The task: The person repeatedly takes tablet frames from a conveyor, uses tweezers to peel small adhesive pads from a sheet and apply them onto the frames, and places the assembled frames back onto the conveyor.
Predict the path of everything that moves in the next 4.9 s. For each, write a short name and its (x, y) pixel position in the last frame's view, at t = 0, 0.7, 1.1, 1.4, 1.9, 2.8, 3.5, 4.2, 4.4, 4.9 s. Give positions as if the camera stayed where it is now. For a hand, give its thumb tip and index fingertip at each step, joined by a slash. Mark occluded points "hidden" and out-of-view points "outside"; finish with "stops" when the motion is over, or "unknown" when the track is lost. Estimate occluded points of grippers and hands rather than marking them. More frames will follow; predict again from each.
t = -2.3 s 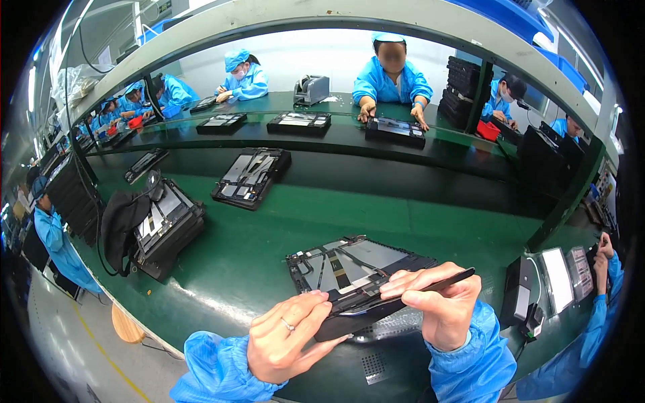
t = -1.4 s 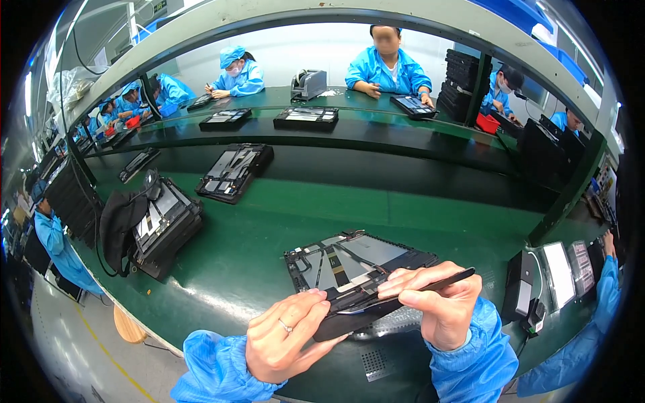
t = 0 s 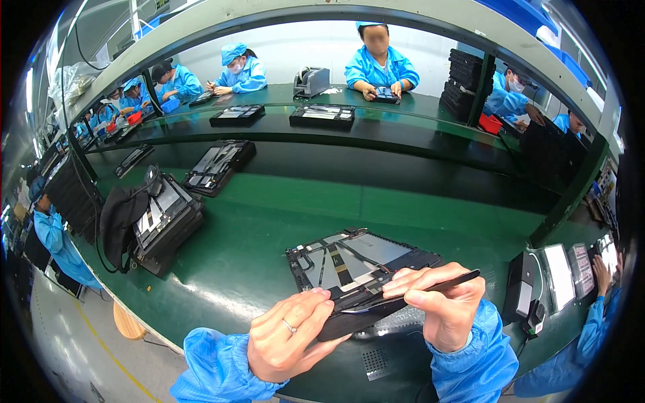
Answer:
black tablet frame in foam tray: (361, 277) (356, 273) (360, 263) (424, 239) (422, 260) (415, 279) (423, 273) (425, 268) hidden hidden
black tweezers: (418, 293) (423, 288) (452, 234) (492, 211) (508, 241) (424, 343) (460, 313) (462, 278) stops
left hand: (337, 332)/(330, 302) (337, 327)/(339, 308) (426, 309)/(438, 271) (357, 260)/(356, 224) (372, 302)/(381, 275) (383, 328)/(387, 319) (377, 325)/(391, 295) (375, 323)/(383, 291) unknown
right hand: (411, 297)/(408, 289) (407, 292)/(403, 282) (450, 235)/(448, 232) (501, 210)/(496, 207) (514, 239)/(511, 236) (411, 345)/(412, 337) (459, 313)/(458, 309) (464, 277)/(463, 274) stops

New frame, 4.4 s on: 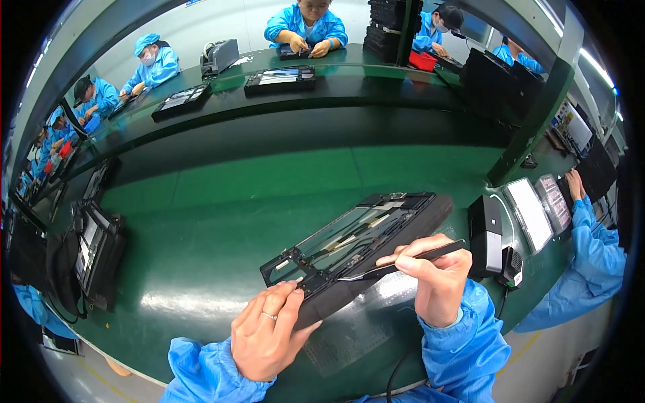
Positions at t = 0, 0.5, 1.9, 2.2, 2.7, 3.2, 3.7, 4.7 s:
black tablet frame in foam tray: hidden hidden (361, 246) (336, 213) (255, 145) (243, 148) (232, 151) (110, 191)
black tweezers: (403, 263) (403, 262) (439, 302) (411, 308) (385, 301) (384, 299) (385, 301) (390, 293)
right hand: (403, 260)/(401, 254) (400, 261)/(400, 253) (417, 308)/(428, 295) (404, 309)/(414, 303) (381, 311)/(384, 305) (387, 310)/(390, 309) (388, 314)/(385, 310) (389, 311)/(386, 304)

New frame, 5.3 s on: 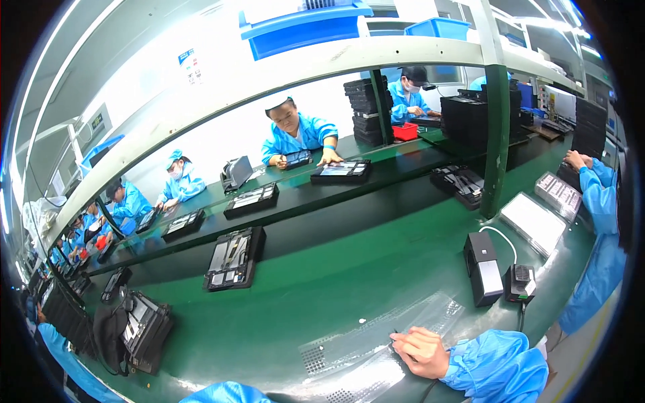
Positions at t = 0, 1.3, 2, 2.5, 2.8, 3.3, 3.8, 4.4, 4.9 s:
black tweezers: (398, 335) (389, 336) (392, 334) (391, 330) (393, 333) (404, 345) (398, 350) (393, 344) (418, 336)
right hand: (398, 351)/(395, 346) (389, 359)/(383, 352) (394, 358)/(388, 352) (398, 354)/(385, 348) (399, 351)/(387, 344) (396, 359)/(393, 350) (394, 368)/(386, 359) (396, 366)/(382, 353) (408, 340)/(403, 338)

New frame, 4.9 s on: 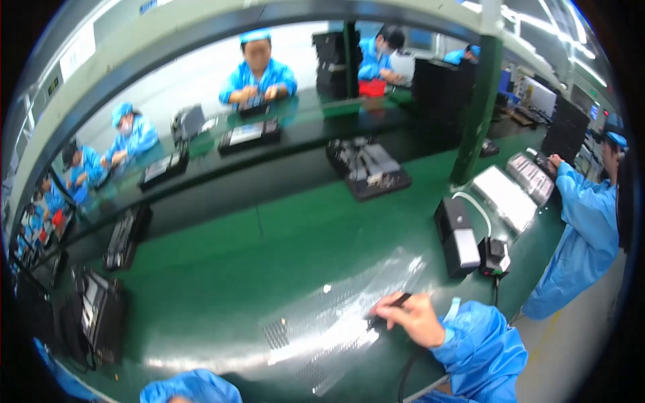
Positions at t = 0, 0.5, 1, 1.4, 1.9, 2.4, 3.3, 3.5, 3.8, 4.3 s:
black tweezers: (391, 306) (397, 315) (378, 321) (352, 305) (347, 299) (345, 306) (359, 296) (361, 293) (365, 281) (393, 178)
left hand: outside (309, 399)/(315, 373) (273, 350)/(285, 330) (298, 349)/(313, 329) (311, 345)/(300, 316) (310, 351)/(312, 324) (323, 348)/(324, 321) (326, 347)/(327, 320) (333, 343)/(333, 316) (316, 268)/(308, 242)
right hand: (381, 310)/(375, 308) (388, 324)/(385, 315) (374, 324)/(371, 323) (344, 308)/(342, 305) (337, 302)/(334, 297) (333, 313)/(332, 304) (347, 300)/(346, 297) (350, 299)/(348, 296) (359, 285)/(357, 284) (382, 183)/(382, 183)

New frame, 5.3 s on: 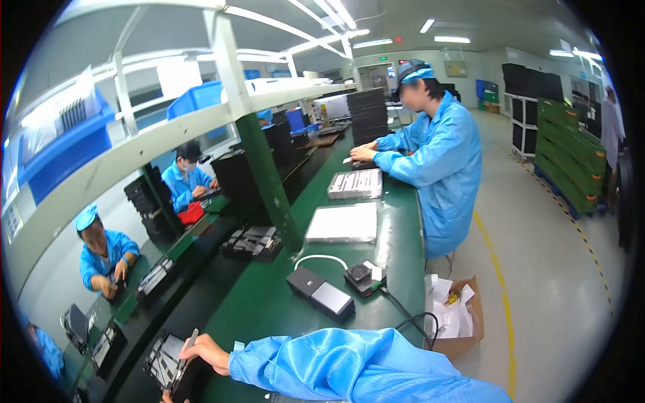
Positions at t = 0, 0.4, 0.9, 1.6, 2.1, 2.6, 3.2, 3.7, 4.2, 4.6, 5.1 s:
black tablet frame in foam tray: (171, 365) (183, 360) (212, 360) (237, 379) (240, 393) (233, 396) (231, 397) (231, 398) (231, 398) (231, 398) (231, 388)
black tweezers: (188, 349) (186, 336) (211, 343) (245, 327) (266, 376) (246, 385) (242, 385) (242, 386) (242, 387) (244, 387) (254, 386)
left hand: (187, 398)/(164, 387) (184, 401)/(159, 391) outside outside outside outside outside outside outside outside outside/(230, 400)
right hand: (181, 353)/(183, 355) (180, 333)/(182, 335) (210, 333)/(209, 337) (239, 327)/(237, 327) (260, 384)/(251, 380) (243, 396)/(233, 392) (241, 395)/(230, 390) (239, 395)/(229, 391) (240, 397)/(231, 393) (242, 399)/(232, 395) (227, 383)/(210, 377)

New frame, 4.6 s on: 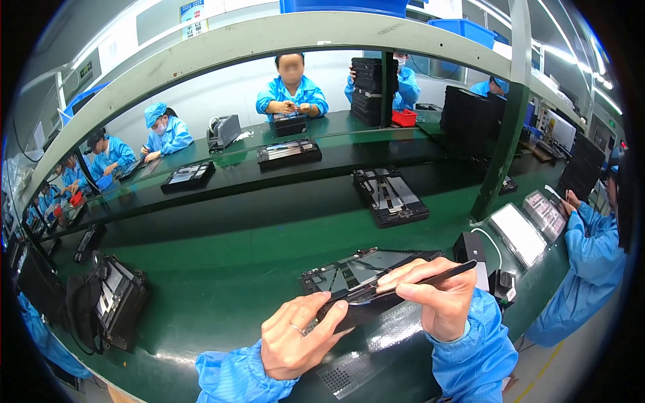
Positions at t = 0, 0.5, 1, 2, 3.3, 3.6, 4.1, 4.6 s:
black tablet frame in foam tray: (367, 282) (374, 273) (395, 259) (357, 313) (359, 299) stops
black tweezers: (417, 284) (416, 290) (472, 212) (395, 364) (398, 300) stops
left hand: (340, 328)/(341, 303) (378, 317)/(380, 285) (317, 281)/(318, 261) (331, 371)/(335, 357) (323, 354)/(318, 323) stops
right hand: (400, 292)/(399, 282) (389, 269)/(395, 254) (469, 207)/(470, 201) (383, 370)/(381, 365) (391, 304)/(388, 297) (385, 300)/(384, 295) stops

